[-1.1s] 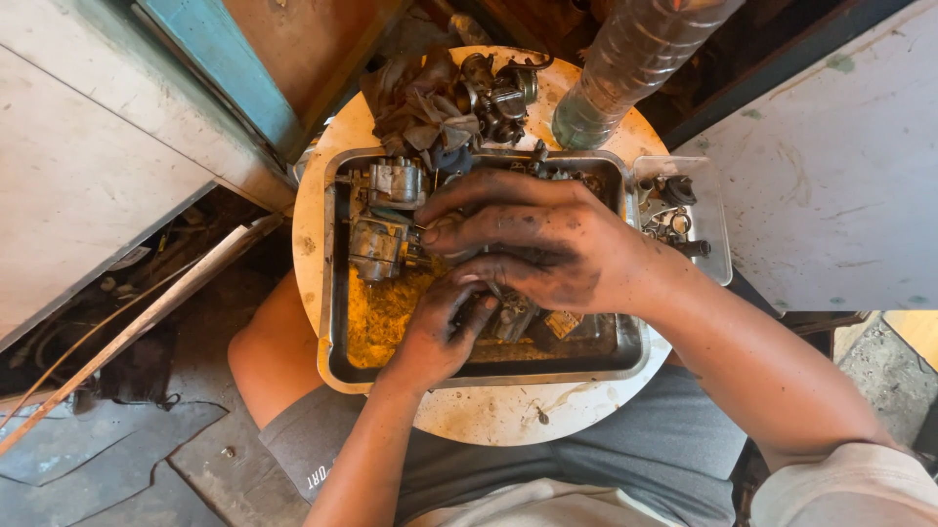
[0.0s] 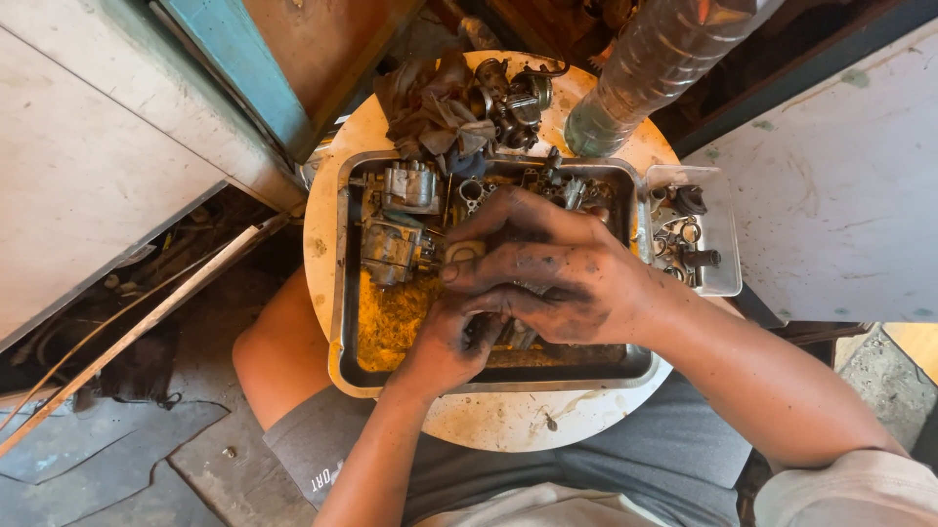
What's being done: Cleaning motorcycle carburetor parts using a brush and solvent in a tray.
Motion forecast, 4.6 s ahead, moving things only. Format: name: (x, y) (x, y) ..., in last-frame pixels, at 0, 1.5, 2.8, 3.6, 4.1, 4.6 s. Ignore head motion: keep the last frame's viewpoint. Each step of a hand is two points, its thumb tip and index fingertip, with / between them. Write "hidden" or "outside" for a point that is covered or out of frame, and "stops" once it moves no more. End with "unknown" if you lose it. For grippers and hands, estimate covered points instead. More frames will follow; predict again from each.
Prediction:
silver carburetor body: (506, 331) (523, 309) (511, 314) (408, 332) (418, 322) (424, 314)
long screwdriver: (465, 258) (587, 270) (552, 279) (540, 288) (641, 202) (632, 221)
paintbrush with orange handle: (577, 329) (577, 329) (589, 334) (571, 317) (652, 250) (611, 232)
left hand: (501, 318)/(508, 312) (503, 303)/(504, 268) (496, 323)/(488, 289) (386, 338)/(371, 313) (380, 346)/(360, 302) (428, 309)/(408, 279)
right hand: (474, 293)/(456, 282) (601, 269)/(624, 248) (644, 333)/(639, 300) (585, 333)/(584, 297) (640, 271)/(669, 268) (651, 279)/(664, 257)

